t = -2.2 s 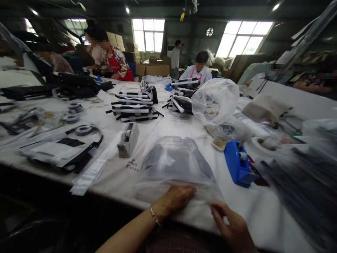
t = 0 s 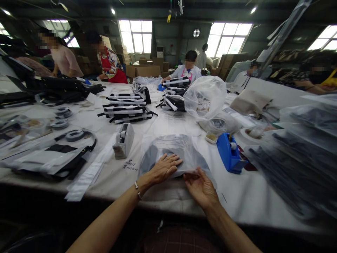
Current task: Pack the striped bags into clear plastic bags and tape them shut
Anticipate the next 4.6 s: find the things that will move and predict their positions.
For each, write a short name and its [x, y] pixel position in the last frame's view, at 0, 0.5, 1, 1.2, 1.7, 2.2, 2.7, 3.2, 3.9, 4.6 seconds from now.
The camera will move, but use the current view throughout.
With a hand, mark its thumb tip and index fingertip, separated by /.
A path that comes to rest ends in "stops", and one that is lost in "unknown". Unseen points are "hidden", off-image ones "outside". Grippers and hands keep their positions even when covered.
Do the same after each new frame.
clear plastic bag: [174, 160] [176, 164] [175, 165] [175, 167] [174, 167] [174, 166] [176, 164] [175, 162] [173, 155] [172, 155]
left hand: [177, 169]/[182, 161] [178, 170]/[182, 163] [161, 183]/[165, 181] [139, 185]/[142, 185] [129, 195]/[127, 198] [136, 186]/[133, 182] [145, 204]/[151, 192] [148, 188]/[153, 185] [136, 169]/[139, 173] [144, 167]/[143, 169]
right hand: [198, 167]/[196, 169] [197, 182]/[196, 183] [182, 181]/[183, 187] [200, 188]/[200, 189] [218, 187]/[219, 189] [211, 178]/[212, 174] [217, 194]/[214, 183] [210, 183]/[207, 184] [210, 168]/[210, 167] [202, 164]/[204, 167]

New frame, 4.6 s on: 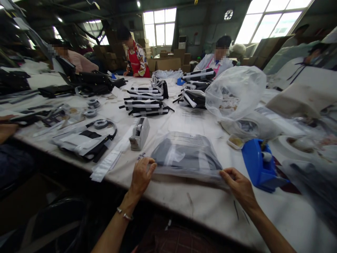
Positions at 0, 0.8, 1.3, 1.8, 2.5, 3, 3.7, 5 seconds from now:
piece of clear tape: hidden hidden hidden hidden hidden hidden [282, 173] [280, 182]
left hand: [157, 163]/[155, 164] [165, 166]/[162, 166] [161, 159]/[158, 162] [162, 157]/[163, 153] [195, 190]/[195, 168] [190, 184]/[194, 167] [185, 179]/[194, 167] [188, 180]/[194, 167]
right hand: [221, 172]/[223, 176] [221, 172]/[223, 175] [220, 171]/[223, 175] [220, 172]/[223, 176] [222, 172]/[223, 166] [277, 186]/[271, 177] [285, 177]/[282, 178] [283, 183]/[292, 189]

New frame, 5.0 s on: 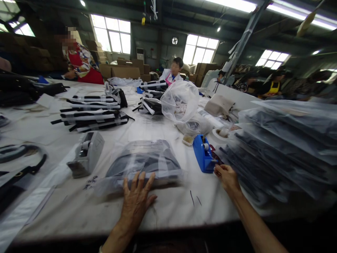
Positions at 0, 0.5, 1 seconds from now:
clear plastic bag: [141, 165] [145, 169] [141, 173]
piece of clear tape: [214, 164] [204, 162] [114, 177]
left hand: [151, 190]/[154, 174] [159, 198]/[155, 175] [160, 198]/[153, 175]
right hand: [215, 164]/[221, 166] [201, 164]/[207, 162] [124, 181]/[120, 179]

